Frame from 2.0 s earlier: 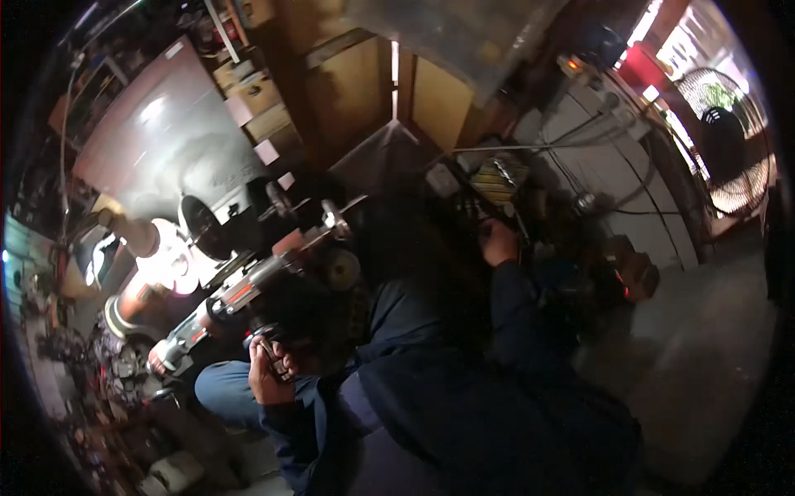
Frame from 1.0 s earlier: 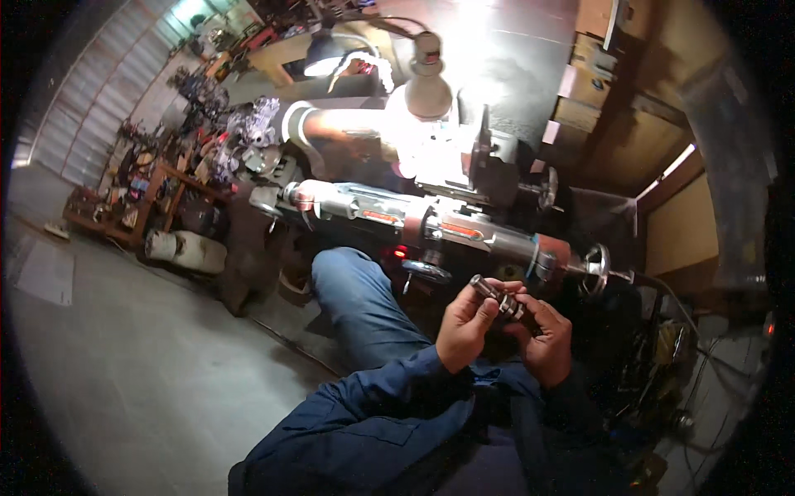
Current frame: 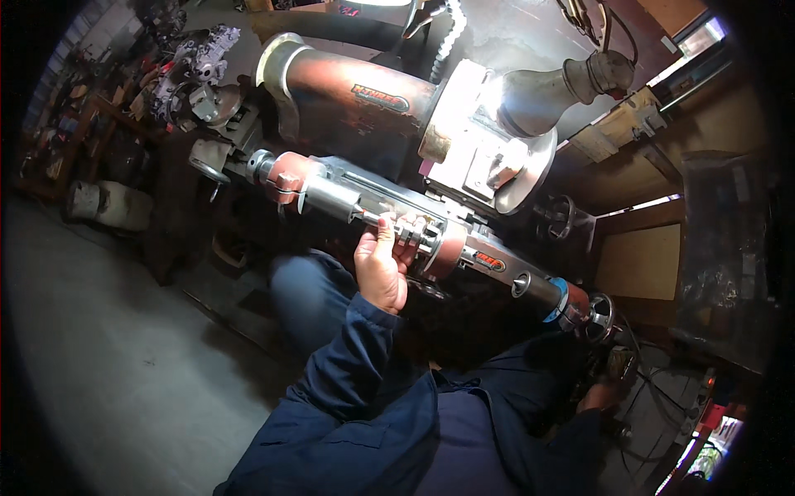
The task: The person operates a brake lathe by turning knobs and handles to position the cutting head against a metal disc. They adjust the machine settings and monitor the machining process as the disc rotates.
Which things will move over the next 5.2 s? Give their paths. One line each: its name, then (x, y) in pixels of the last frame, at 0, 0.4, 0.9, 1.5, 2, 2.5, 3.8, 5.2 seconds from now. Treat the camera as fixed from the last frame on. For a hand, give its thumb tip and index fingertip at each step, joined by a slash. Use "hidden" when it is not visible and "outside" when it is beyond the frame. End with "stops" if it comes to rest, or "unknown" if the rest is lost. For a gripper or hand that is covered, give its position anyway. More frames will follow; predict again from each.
round steel spindle knob: (260, 166) (260, 166) (260, 166) (260, 166) (260, 166) (260, 166) (284, 158) (267, 164)
left hand: (381, 220)/(395, 216) (389, 219)/(405, 215) (377, 215)/(395, 209) (384, 218)/(401, 211) (390, 214)/(408, 217) (298, 215)/(316, 224) (210, 171)/(239, 160) (168, 188)/(219, 157)
right hand: (613, 372)/(619, 369) (607, 369)/(608, 369) (601, 370)/(599, 371) (639, 362)/(638, 364) (411, 250)/(414, 208) (403, 237)/(413, 217) stops

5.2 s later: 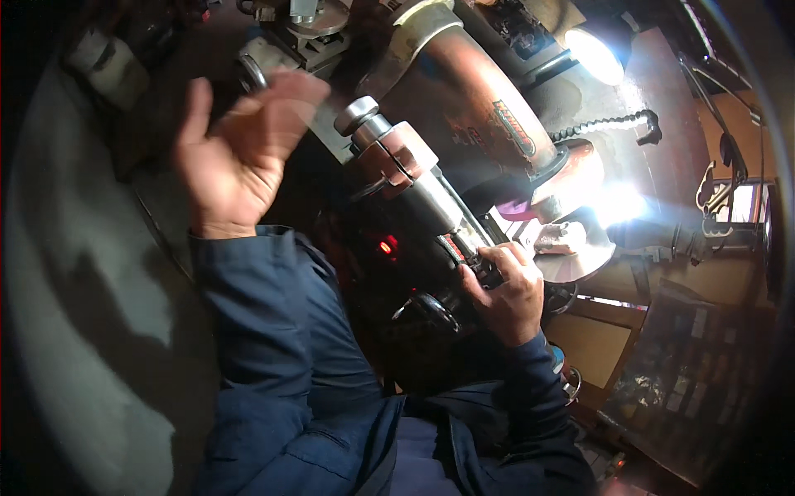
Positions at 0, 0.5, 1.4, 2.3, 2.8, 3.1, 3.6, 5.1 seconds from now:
slim steel camshaft: (476, 259) (465, 253) (469, 254) (469, 254) (469, 254) (469, 254) (466, 252) (475, 372)
left hand: (204, 74)/(287, 72) (330, 81)/(370, 74) (353, 86)/(357, 89) (349, 86)/(351, 92) (345, 61)/(353, 84) (335, 87)/(343, 96) (351, 96)/(363, 107) (465, 338)/(471, 338)
right hand: (469, 269)/(484, 253) (463, 269)/(482, 254) (579, 392)/(574, 380) (577, 373)/(569, 369) (574, 394)/(579, 388) (515, 346)/(548, 320) (461, 270)/(486, 237) (478, 407)/(495, 386)

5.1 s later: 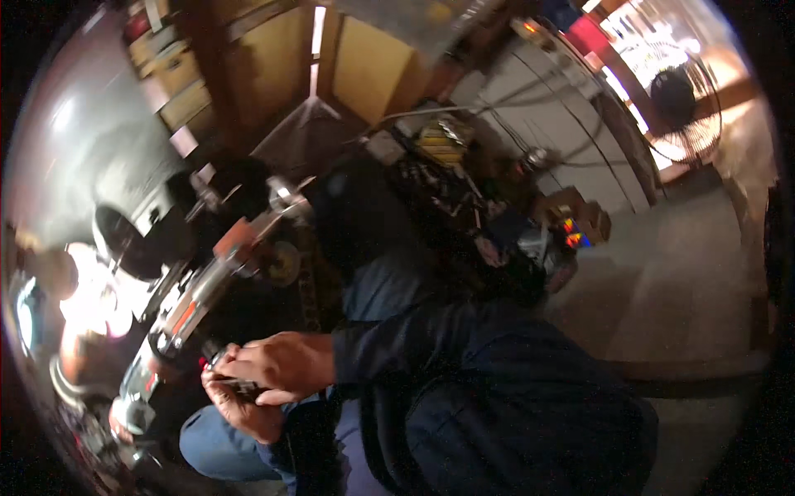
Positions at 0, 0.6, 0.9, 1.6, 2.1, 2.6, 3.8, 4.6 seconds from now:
slim steel camshaft: (234, 378) (290, 361) (290, 365) (306, 372) (278, 337) (179, 395) (174, 386) (177, 382)
thick steel camshaft with bearings: (451, 131) (451, 131) (451, 131) (441, 138) (270, 312) (190, 328) (183, 331) (190, 321)
left hand: (208, 380)/(220, 358) (272, 330)/(284, 339) (277, 337)/(286, 347) (295, 334)/(301, 344) (282, 332)/(292, 298) (173, 373)/(162, 371) (157, 365)/(161, 356) (170, 363)/(170, 357)
right hand: (254, 399)/(234, 374) (478, 222)/(486, 222) (508, 216)/(506, 220) (432, 144)/(442, 138) (304, 334)/(277, 282) (240, 324)/(193, 304) (213, 322)/(178, 296) (221, 309)/(187, 292)

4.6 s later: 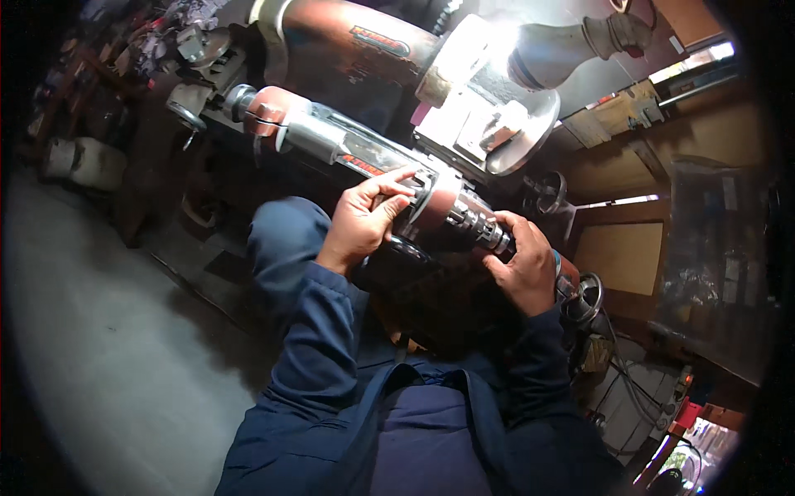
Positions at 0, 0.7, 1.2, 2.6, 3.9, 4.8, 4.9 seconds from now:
slim steel camshaft: (383, 208) (357, 202) (376, 179) (397, 174) (416, 182) (421, 186) (420, 187)
steel clamp lever: (257, 149) (257, 149) (257, 149) (257, 149) (277, 164) (236, 155) (236, 155)
left hand: (405, 196)/(411, 196) (337, 195)/(334, 187) (361, 172)/(364, 156) (220, 79)/(224, 117) (239, 122)/(266, 114) (220, 97)/(231, 93) (226, 88)/(244, 87)
right hand: (490, 255)/(502, 217) (492, 254)/(505, 221) (490, 252)/(502, 222) (382, 189)/(390, 167) (387, 185)/(395, 162) stops

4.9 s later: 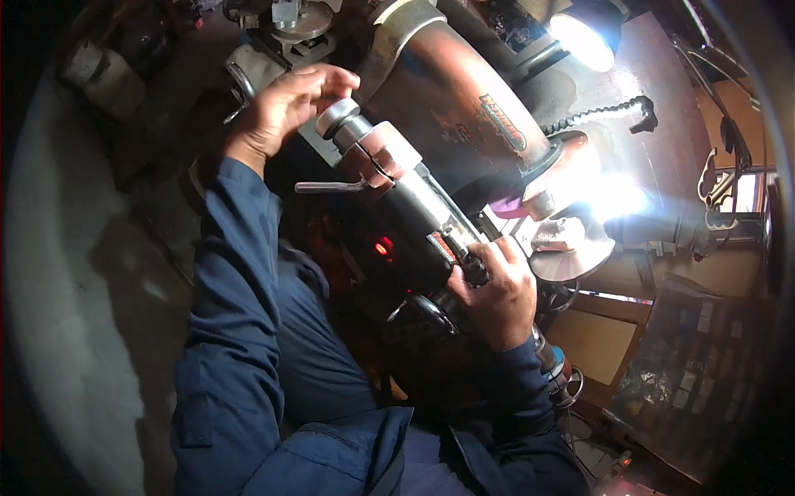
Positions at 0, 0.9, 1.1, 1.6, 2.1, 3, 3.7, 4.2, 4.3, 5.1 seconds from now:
round steel spindle knob: (338, 117) (337, 120) (344, 116) (344, 118) (335, 119) (342, 117) (330, 115) (323, 111) (322, 112) (336, 114)
chrome spoked handwheel: (568, 387) (568, 387) (568, 387) (568, 387) (568, 387) (568, 387) (569, 387) (553, 380) (554, 380) (556, 386)
left hand: (326, 89)/(345, 97) (311, 113)/(343, 97) (330, 109)/(365, 95) (316, 77)/(376, 78) (271, 69)/(324, 69) (256, 83)/(326, 110) (355, 102)/(344, 113) (349, 118)/(334, 129) (352, 119)/(338, 130) (357, 124)/(344, 131)
right hand: (460, 270)/(475, 250) (459, 272)/(474, 252) (460, 270)/(475, 249) (462, 271)/(473, 251) (462, 270)/(473, 249) (460, 269)/(475, 250) (594, 372)/(607, 360) (546, 386)/(558, 376) (544, 384)/(554, 375) (566, 377)/(564, 371)

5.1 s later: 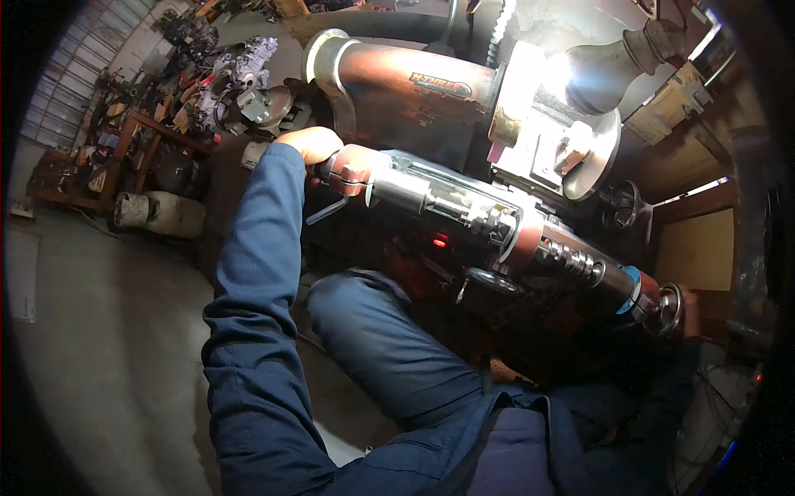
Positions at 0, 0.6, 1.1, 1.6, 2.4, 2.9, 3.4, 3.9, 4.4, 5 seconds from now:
left hand: (343, 160)/(338, 170) (301, 165)/(313, 147) (319, 152)/(325, 142) (320, 143)/(322, 145) (314, 143)/(325, 143) (287, 145)/(304, 147) (345, 199)/(305, 185) (300, 155)/(313, 135) (320, 142)/(333, 150) (324, 160)/(320, 165)
right hand: (675, 295)/(672, 290) (677, 310)/(670, 311) (677, 297)/(673, 297) (671, 298)/(666, 294) (670, 315)/(665, 318) (673, 317)/(671, 311) (699, 279)/(702, 265) (649, 285)/(650, 275) (505, 354)/(500, 344) (477, 339)/(470, 310)

